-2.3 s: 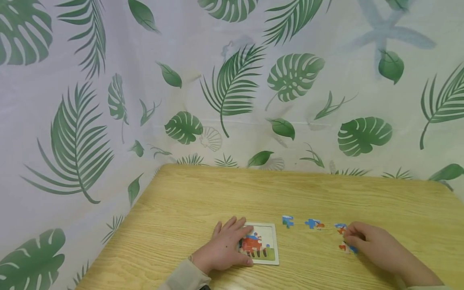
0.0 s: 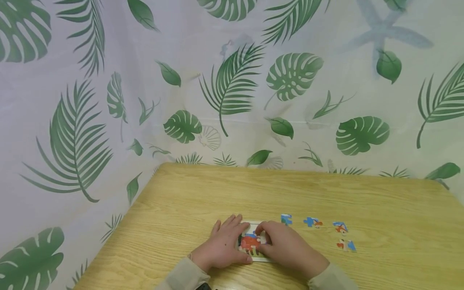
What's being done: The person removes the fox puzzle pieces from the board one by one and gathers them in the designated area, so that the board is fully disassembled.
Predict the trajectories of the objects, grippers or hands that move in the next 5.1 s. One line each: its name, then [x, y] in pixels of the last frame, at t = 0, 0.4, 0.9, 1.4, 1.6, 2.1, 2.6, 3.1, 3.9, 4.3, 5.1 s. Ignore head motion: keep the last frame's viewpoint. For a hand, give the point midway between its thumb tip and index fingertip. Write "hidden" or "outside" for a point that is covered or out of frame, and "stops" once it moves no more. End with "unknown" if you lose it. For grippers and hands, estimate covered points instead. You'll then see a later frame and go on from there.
red and blue fox body puzzle piece: [254, 239] [254, 239] [253, 238] [253, 237] [254, 237] [276, 232] [306, 235] [318, 236] [318, 242] [317, 245] hidden
right hand: [259, 232] [259, 230] [257, 230] [258, 225] [259, 223] [280, 217] [305, 218] [315, 218] [313, 224] [313, 226] [295, 224]

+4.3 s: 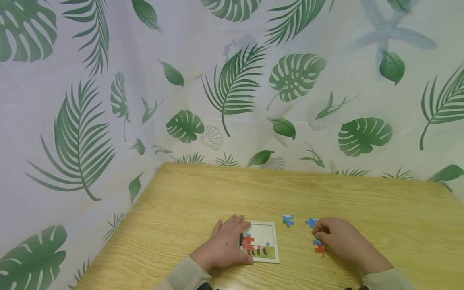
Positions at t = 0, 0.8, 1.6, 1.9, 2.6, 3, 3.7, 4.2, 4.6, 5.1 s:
red and dark green puzzle piece: [246, 239] [246, 239] [246, 239] [246, 239] [246, 238] [249, 237] [259, 234] [263, 234] [268, 232] [282, 230]
right hand: [315, 227] [297, 224] [261, 229] [254, 230] [256, 228] [259, 226] [267, 223] [270, 222] [276, 221] [288, 220]

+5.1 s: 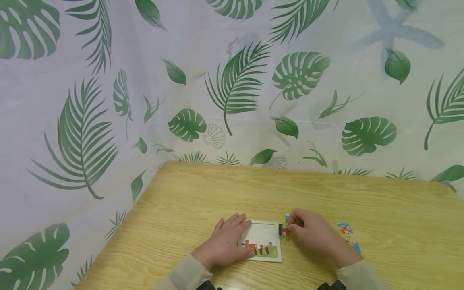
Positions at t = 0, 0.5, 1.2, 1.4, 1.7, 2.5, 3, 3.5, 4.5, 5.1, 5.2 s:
red and dark green puzzle piece: [284, 230] [304, 229] [295, 243] stops
right hand: [291, 219] [307, 219] [300, 231] [299, 231] [298, 231] [275, 235] [271, 241] [271, 242] [271, 242] [272, 238] [273, 237]

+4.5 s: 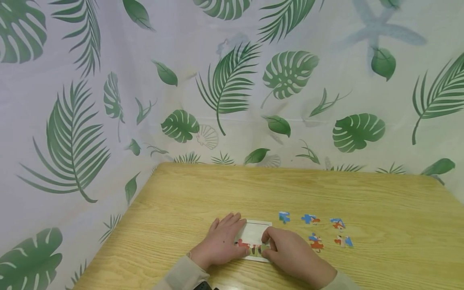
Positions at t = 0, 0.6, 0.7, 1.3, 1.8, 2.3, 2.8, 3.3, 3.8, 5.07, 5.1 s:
green grass corner puzzle piece: [264, 250] [264, 252] [264, 252] [264, 253] [272, 254] [288, 244] [316, 245] [346, 254] [349, 259] stops
right hand: [266, 240] [266, 236] [267, 235] [266, 235] [272, 234] [287, 226] [315, 226] [343, 236] [344, 238] [339, 237] [338, 237]

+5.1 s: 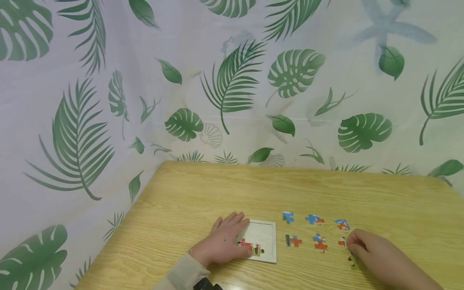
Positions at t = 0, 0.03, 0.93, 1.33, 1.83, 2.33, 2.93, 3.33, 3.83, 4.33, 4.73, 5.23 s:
fox legs puzzle piece: [257, 250] [257, 250] [257, 250] [257, 250] [257, 250] [256, 249] [255, 250] [254, 247] [259, 233] [267, 229] [280, 229] [295, 223]
right hand: [344, 238] [343, 238] [285, 233] [271, 233] [266, 237] [264, 239] [264, 241] [264, 238] [267, 223] [274, 220] [286, 221] [301, 216]

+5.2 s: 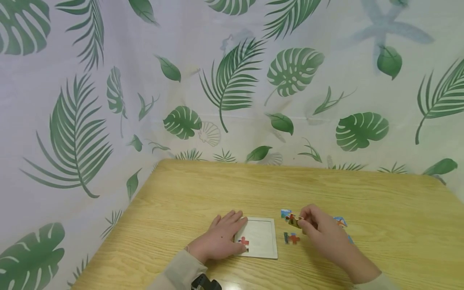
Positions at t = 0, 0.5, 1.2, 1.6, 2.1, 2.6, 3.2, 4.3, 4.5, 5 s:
fox legs puzzle piece: [294, 221] [314, 222] [327, 247] [322, 260] [323, 261] [323, 261] hidden [326, 261] stops
right hand: [299, 214] [317, 216] [330, 239] [325, 248] [323, 249] [322, 247] [295, 237] [251, 234] stops

